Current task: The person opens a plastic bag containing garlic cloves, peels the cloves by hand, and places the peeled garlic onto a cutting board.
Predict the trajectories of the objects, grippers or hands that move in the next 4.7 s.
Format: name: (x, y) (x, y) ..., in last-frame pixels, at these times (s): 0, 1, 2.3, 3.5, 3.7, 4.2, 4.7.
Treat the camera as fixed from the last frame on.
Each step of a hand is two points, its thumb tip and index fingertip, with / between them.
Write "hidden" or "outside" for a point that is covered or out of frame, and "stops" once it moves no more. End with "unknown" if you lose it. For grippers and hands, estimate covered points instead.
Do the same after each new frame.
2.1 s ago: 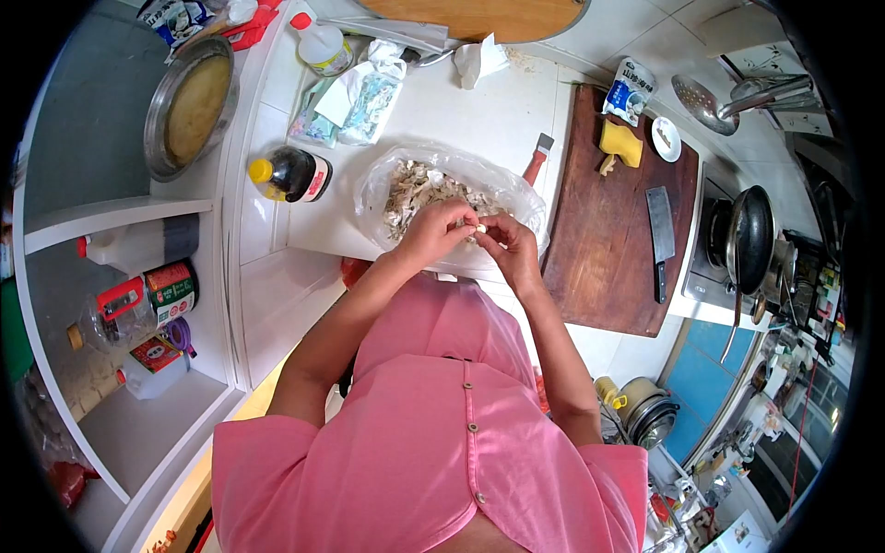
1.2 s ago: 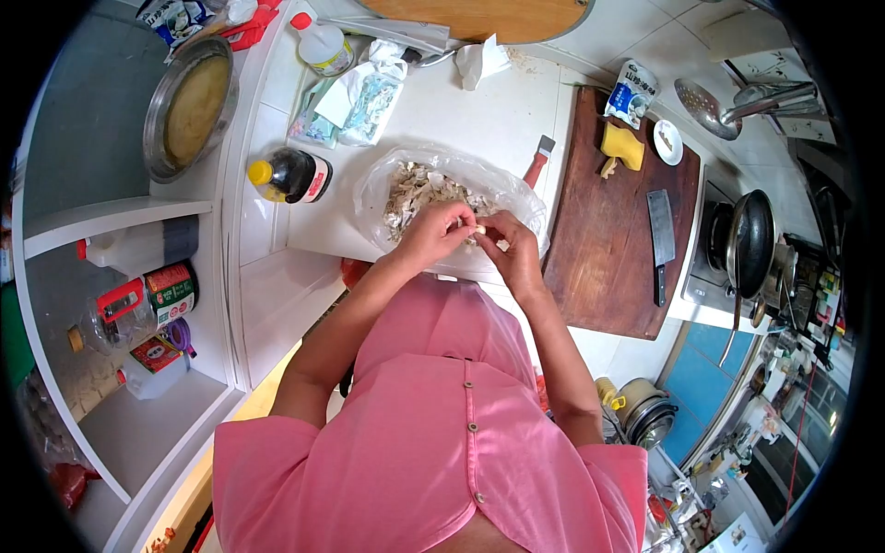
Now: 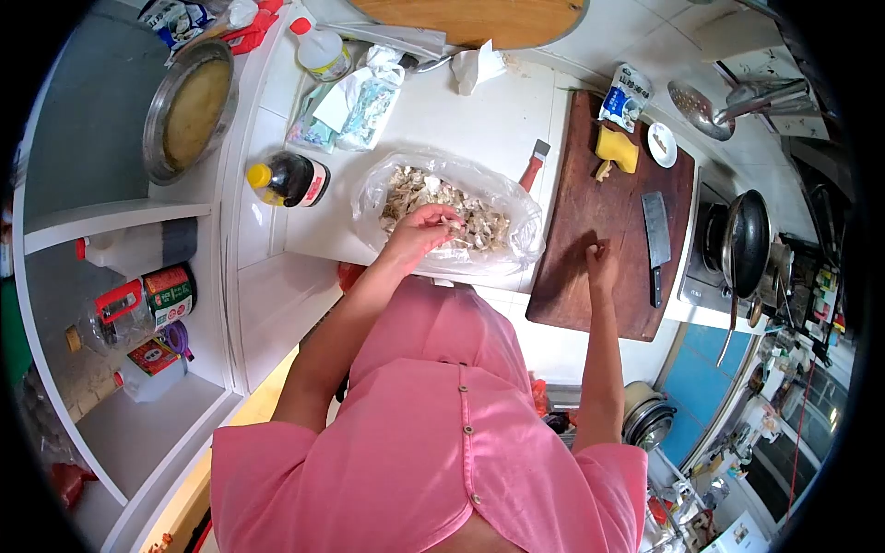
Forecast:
left hand: (448, 229)/(454, 213) (460, 234)/(453, 249) (442, 218)/(449, 224) (457, 246)/(457, 237) (462, 242)/(459, 232) (458, 227)/(456, 221) (460, 232)/(460, 225)
right hand: (594, 247)/(599, 242) (464, 228)/(464, 239) (458, 239)/(457, 218) (466, 250)/(465, 245) (476, 234)/(472, 229) stops

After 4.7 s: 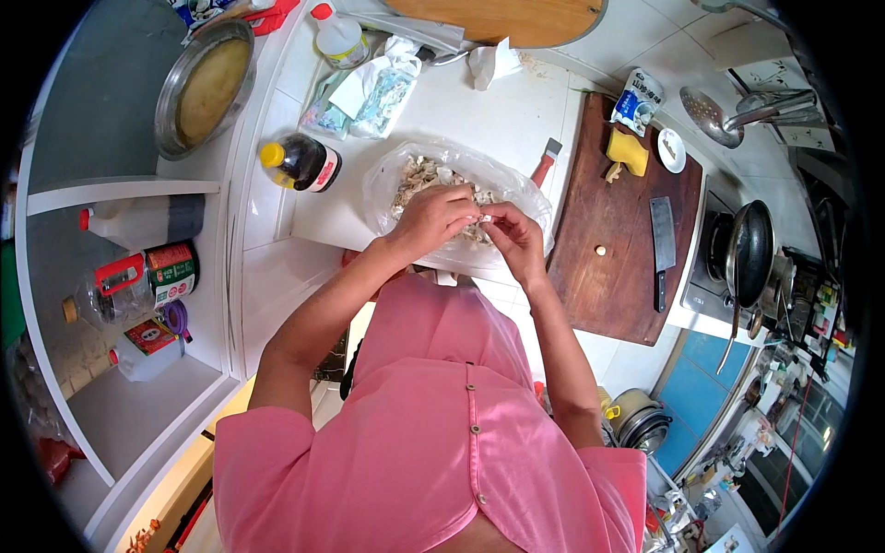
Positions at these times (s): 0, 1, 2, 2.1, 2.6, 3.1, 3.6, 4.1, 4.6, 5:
garlic clove with papery skin: (485, 218) (480, 211) hidden hidden (481, 220) (475, 224) (474, 223) (474, 225) (469, 228) (468, 222)
left hand: (472, 220)/(473, 214) (474, 212)/(471, 207) (472, 227)/(465, 223) (471, 232)/(465, 227) (416, 216)/(411, 206) (395, 162)/(385, 161) (376, 161)/(374, 168) (358, 167)/(352, 150) (373, 156)/(366, 151) (384, 136)/(390, 126)
right hand: (483, 226)/(481, 214) (478, 218)/(481, 205) (481, 216)/(471, 217) (484, 212)/(474, 212) (492, 209)/(485, 207) (484, 218)/(478, 215) (485, 216)/(476, 215) (485, 216)/(474, 215) (480, 219)/(471, 222) (476, 212)/(467, 214)

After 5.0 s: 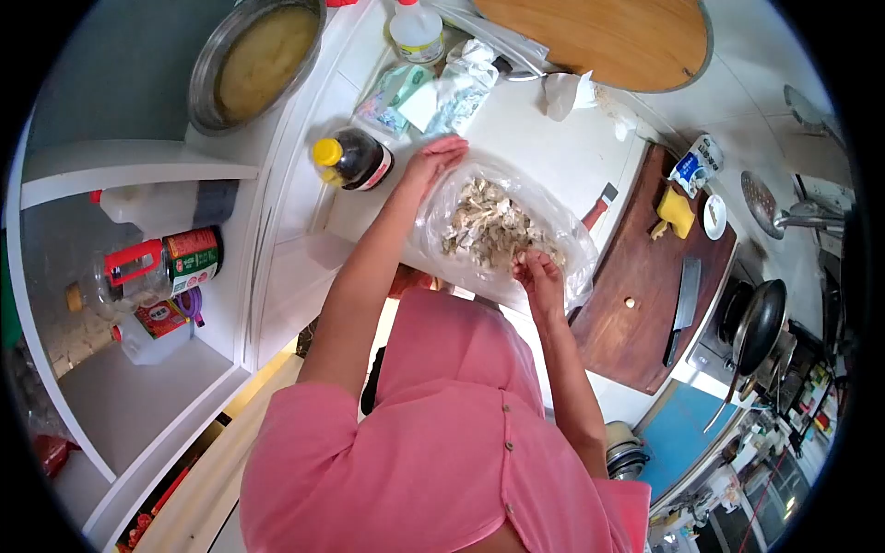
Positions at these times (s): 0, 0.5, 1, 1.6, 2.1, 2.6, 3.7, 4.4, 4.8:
garlic clove with papery skin: (520, 260) hidden hidden (524, 239) (529, 242) hidden hidden (461, 130) (463, 138)
left hand: (448, 148)/(455, 137) (455, 163)/(461, 151) (392, 208)/(394, 195) (497, 252)/(498, 229) (513, 295)/(523, 279) (439, 208)/(407, 180) (446, 147)/(455, 149) (461, 136)/(460, 140) (461, 137)/(460, 141)
right hand: (531, 253)/(520, 252) (479, 192)/(471, 192) (434, 171)/(433, 170) (536, 232)/(523, 232) (539, 236)/(527, 235) (561, 239)/(552, 236) (476, 188)/(476, 187) (464, 122)/(456, 128) (466, 124)/(456, 129)

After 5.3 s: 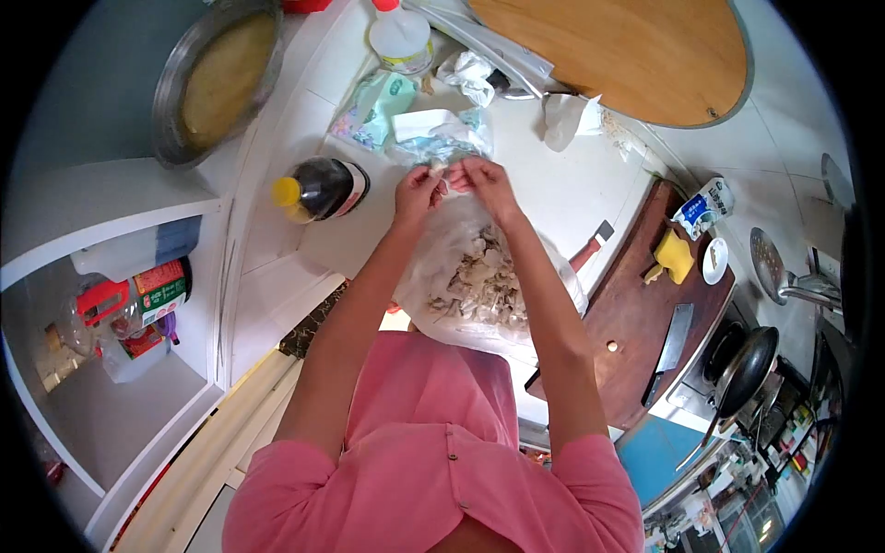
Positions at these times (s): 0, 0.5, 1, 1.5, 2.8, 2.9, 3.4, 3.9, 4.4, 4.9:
left hand: (440, 169)/(442, 174) (443, 175)/(444, 179) (442, 193)/(446, 194) (484, 203)/(497, 182) (475, 198)/(489, 190) (473, 195)/(488, 186) (462, 189)/(471, 171) (446, 214)/(452, 191) (453, 207)/(462, 187) (438, 182)/(441, 169)
right hand: (476, 157)/(460, 160) (478, 157)/(495, 124) (512, 147)/(519, 116) (605, 215)/(581, 195) (515, 206)/(498, 178) (517, 206)/(500, 178) (497, 175)/(500, 140) (461, 167)/(482, 125) (587, 168)/(551, 147) (435, 163)/(443, 135)

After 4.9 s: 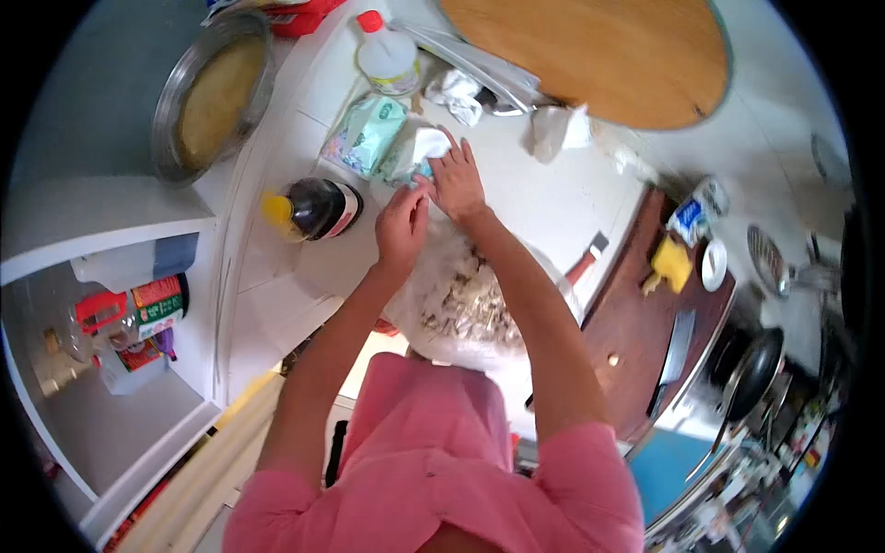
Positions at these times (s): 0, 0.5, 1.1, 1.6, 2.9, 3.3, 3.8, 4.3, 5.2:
garlic clove with papery skin: hidden hidden hidden (426, 214) (426, 214) (426, 214) (426, 214) (433, 219) (527, 359)
clear plastic bag of garlic: (480, 297) (480, 297) (480, 297) (478, 298) (482, 295) (494, 305) (489, 317) stops
left hand: (426, 198)/(428, 186) (434, 209)/(436, 196) (442, 195)/(445, 182) (431, 238)/(432, 223) (438, 296)/(448, 282) (482, 314)/(491, 299) (468, 316)/(478, 304) (431, 230)/(437, 219) (516, 360)/(521, 355)
right hand: (425, 181)/(432, 154) (542, 155)/(521, 137) (465, 179)/(470, 177) (506, 210)/(503, 228) (498, 313)/(504, 311) (523, 324)/(507, 337) (502, 444)/(494, 421) (511, 385)/(504, 382) (527, 370)/(535, 358)

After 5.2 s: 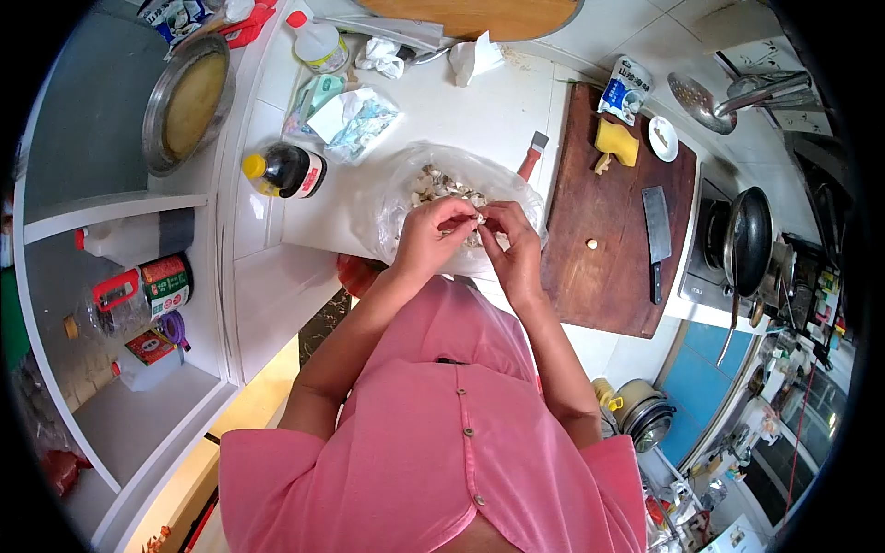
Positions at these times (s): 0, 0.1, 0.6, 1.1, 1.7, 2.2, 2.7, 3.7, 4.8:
garlic clove with papery skin: (480, 218) (478, 218) (474, 235) (471, 246) (473, 237) (476, 230) (474, 223) (473, 219) (461, 247)
left hand: (471, 223)/(473, 216) (472, 222)/(473, 216) (464, 238)/(465, 231) (461, 245)/(459, 237) (461, 240)/(461, 234) (462, 234)/(461, 228) (461, 229)/(459, 223) (462, 225)/(463, 215) (454, 249)/(454, 240)
right hand: (483, 229)/(483, 212) (481, 229)/(483, 212) (475, 244)/(476, 230) (475, 250)/(471, 241) (476, 244)/(475, 234) (477, 238)/(475, 230) (477, 228)/(474, 223) (480, 223)/(478, 218) (464, 249)/(464, 244)

